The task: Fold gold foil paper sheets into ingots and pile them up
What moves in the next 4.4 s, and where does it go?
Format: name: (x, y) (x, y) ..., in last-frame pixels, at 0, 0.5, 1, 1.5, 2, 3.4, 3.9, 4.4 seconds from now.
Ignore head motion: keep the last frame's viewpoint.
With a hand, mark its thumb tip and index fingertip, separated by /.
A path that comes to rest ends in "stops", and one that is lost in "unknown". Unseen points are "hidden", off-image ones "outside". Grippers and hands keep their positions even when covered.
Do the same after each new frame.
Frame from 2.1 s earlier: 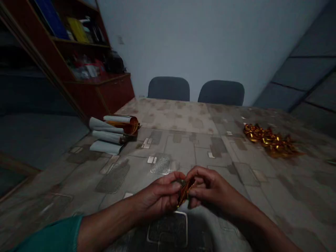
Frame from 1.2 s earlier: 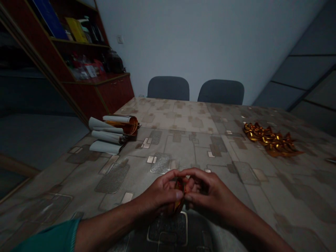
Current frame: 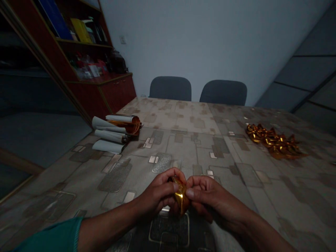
gold foil paper ingot: (181, 195) (182, 192) (184, 193) (184, 190) (182, 192) (184, 193) (186, 191) (188, 186)
left hand: (183, 184)/(183, 183) (188, 188)/(184, 186) (186, 184)/(187, 185) (176, 168)/(189, 177) (181, 178)/(185, 181) (185, 188)/(191, 172) (185, 186)/(190, 173) (183, 184)/(188, 170)
right hand: (186, 191)/(187, 196) (185, 187)/(187, 198) (185, 184)/(189, 196) (187, 180)/(191, 195) (186, 185)/(189, 198) (189, 191)/(190, 185) (187, 194)/(190, 188) (189, 188)/(188, 180)

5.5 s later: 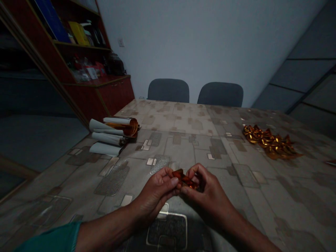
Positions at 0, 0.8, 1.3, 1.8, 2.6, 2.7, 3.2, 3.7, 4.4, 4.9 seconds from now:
gold foil paper ingot: (185, 181) (182, 185) (183, 191) (184, 192) (184, 193) (185, 193) (185, 191) (183, 188) (182, 193) (181, 181)
left hand: (179, 180)/(175, 177) (178, 178)/(183, 184) (182, 182)/(183, 191) (183, 182)/(189, 188) (183, 183)/(187, 188) (183, 183)/(185, 189) (184, 187)/(185, 190) (183, 185)/(185, 186) (185, 187)/(182, 189) (181, 179)/(185, 179)
right hand: (182, 187)/(190, 182) (188, 183)/(186, 185) (182, 189)/(183, 181) (180, 186)/(183, 181) (181, 186)/(182, 180) (180, 185)/(183, 181) (182, 185)/(183, 179) (184, 186)/(182, 176) (180, 182)/(181, 179) (191, 171)/(184, 172)

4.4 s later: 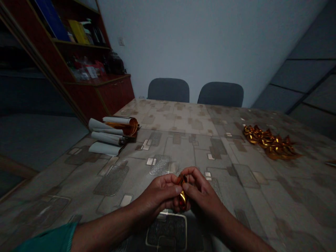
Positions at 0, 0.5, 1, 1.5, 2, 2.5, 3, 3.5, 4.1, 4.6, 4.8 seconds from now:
gold foil paper ingot: (182, 193) (181, 181) (179, 177) (180, 190) (181, 195) (179, 197) (182, 193) (180, 193) (181, 192) (180, 176) (183, 177)
left hand: (185, 187)/(182, 189) (181, 179)/(185, 179) (181, 186)/(182, 178) (180, 189)/(186, 185) (186, 194)/(185, 200) (185, 196)/(179, 193) (184, 184)/(181, 187) (187, 190)/(181, 184) (187, 189)/(180, 184) (180, 180)/(177, 173) (180, 187)/(177, 179)
right hand: (180, 182)/(181, 180) (191, 171)/(184, 172) (182, 188)/(185, 176) (186, 183)/(181, 176) (178, 193)/(178, 182) (177, 192)/(178, 181) (180, 184)/(181, 179) (179, 186)/(180, 179) (181, 181)/(180, 178) (180, 190)/(182, 173) (186, 185)/(184, 173)

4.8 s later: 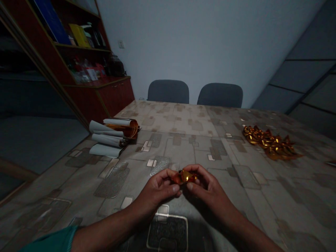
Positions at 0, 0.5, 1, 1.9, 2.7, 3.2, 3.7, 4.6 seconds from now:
gold foil paper ingot: (184, 178) (184, 189) (182, 196) (183, 181) (208, 155) (260, 150) (263, 148) hidden
left hand: (181, 188)/(178, 180) (183, 187)/(181, 177) (187, 191)/(180, 184) (181, 180)/(179, 174) (178, 182)/(179, 172) (177, 184)/(180, 175) (177, 184)/(179, 176) (176, 176)/(180, 180)
right hand: (186, 187)/(185, 174) (189, 181)/(182, 173) (183, 191)/(184, 188) (181, 189)/(176, 175) (208, 159)/(203, 153) (259, 154)/(261, 155) (259, 149)/(266, 150) (218, 154)/(216, 159)

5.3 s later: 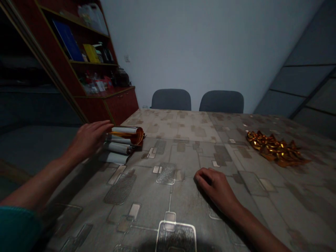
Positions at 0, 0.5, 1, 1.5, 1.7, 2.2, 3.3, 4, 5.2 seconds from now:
gold foil sheet with white back: hidden (113, 133) (118, 133) (119, 132) (119, 127) (178, 174) (190, 184) stops
left hand: (107, 135)/(114, 127) (111, 128)/(104, 132) (111, 137)/(112, 138) (111, 132)/(110, 135) (108, 124)/(106, 127) (170, 175)/(172, 175) (180, 180)/(185, 177) (171, 196)/(182, 193) (186, 234)/(198, 195)
right hand: (198, 176)/(197, 184) (198, 176)/(196, 184) (198, 177)/(196, 184) (197, 177)/(196, 184) (197, 177)/(196, 184) (213, 159)/(196, 163) (209, 189)/(198, 190) (215, 200)/(203, 197) (203, 184)/(205, 190)

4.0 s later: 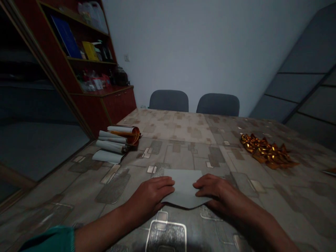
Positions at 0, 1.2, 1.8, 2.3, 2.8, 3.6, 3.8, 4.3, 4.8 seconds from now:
left hand: (164, 195)/(175, 193) (178, 233)/(191, 196) (180, 231)/(191, 199) (179, 235)/(193, 202) (177, 234)/(191, 200) (174, 238)/(186, 198) (174, 237)/(186, 197) stops
right hand: (207, 200)/(195, 197) (197, 184)/(199, 190) (199, 188)/(200, 194) (199, 184)/(203, 192) (198, 184)/(203, 191) stops

